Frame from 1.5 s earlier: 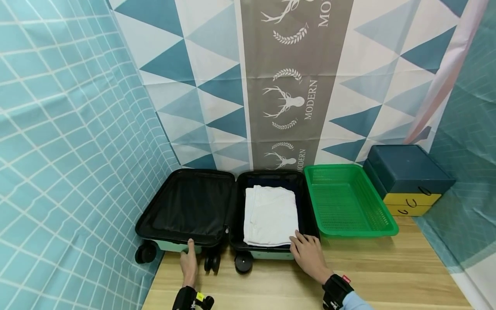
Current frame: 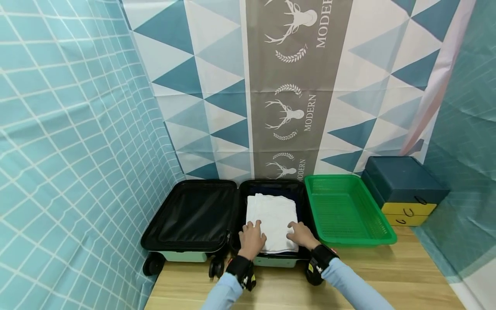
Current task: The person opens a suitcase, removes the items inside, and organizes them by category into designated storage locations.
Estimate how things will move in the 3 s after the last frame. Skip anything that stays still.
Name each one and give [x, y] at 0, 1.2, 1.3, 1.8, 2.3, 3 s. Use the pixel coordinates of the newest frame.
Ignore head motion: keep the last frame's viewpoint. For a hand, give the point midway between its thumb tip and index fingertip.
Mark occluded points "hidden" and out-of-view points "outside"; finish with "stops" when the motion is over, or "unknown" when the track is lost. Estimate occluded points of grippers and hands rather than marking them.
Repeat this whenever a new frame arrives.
white folded garment: [272, 222] [272, 221] [272, 221] [274, 216] [297, 208] [329, 211]
left hand: [258, 230] [257, 218] [258, 220] [258, 215] [280, 207] [311, 209]
right hand: [285, 235] [281, 223] [282, 223] [289, 214] [310, 205] [343, 211]

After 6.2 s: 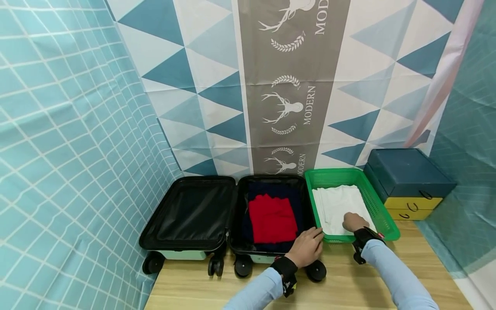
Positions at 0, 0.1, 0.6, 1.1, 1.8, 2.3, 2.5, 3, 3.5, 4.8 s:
red folded garment: [272, 219] [272, 219] [272, 219] [267, 221] [271, 219] [274, 213] [281, 208] [307, 192] [329, 204] [339, 215]
left hand: [321, 241] [320, 240] [282, 230] [259, 224] [262, 225] [264, 207] [269, 200] [293, 190] [316, 207] [330, 245]
right hand: [343, 225] [334, 219] [295, 214] [286, 225] [281, 223] [281, 212] [285, 203] [317, 188] [336, 203] [350, 224]

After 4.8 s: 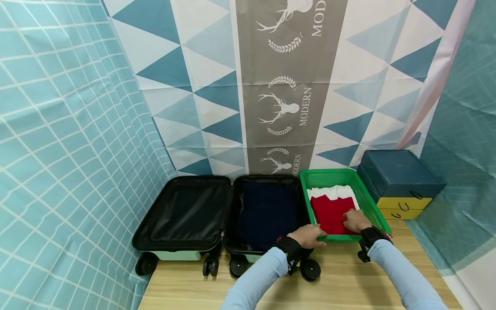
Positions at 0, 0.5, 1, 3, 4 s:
navy folded garment: [267, 213] [267, 213] [267, 213] [256, 220] [252, 223]
left hand: [325, 244] [323, 244] [320, 240] [251, 226] [256, 217]

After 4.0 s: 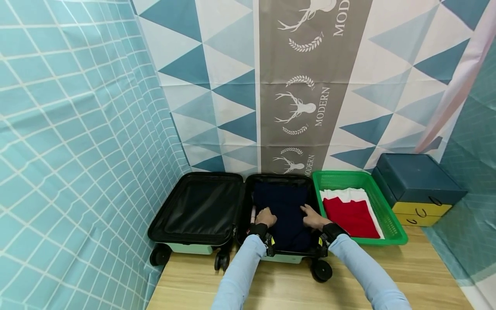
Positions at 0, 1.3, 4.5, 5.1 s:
navy folded garment: [284, 214] [339, 202] [346, 208] [349, 210]
left hand: [268, 215] [319, 198] [333, 243] [330, 245]
right hand: [301, 217] [352, 194] [348, 212] [358, 208]

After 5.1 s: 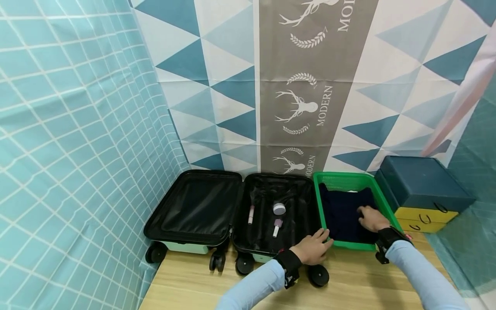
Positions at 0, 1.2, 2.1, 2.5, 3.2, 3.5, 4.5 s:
blue and yellow drawer box: [422, 192] [423, 192] [432, 206] [438, 212] [445, 223] [448, 228] hidden
right hand: [359, 213] [404, 195] [409, 198] [413, 206] unknown

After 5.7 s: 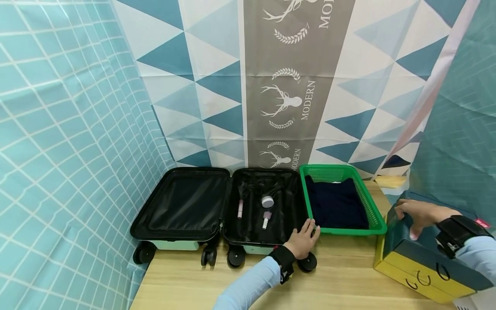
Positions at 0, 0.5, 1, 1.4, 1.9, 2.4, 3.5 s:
blue and yellow drawer box: [431, 247] [421, 261] [412, 262] [408, 263] [403, 262] stops
left hand: [312, 241] [312, 242] [312, 242] [315, 243] [347, 258] [342, 265] [298, 230]
right hand: [406, 231] [393, 228] [380, 225] [376, 225] [367, 224] stops

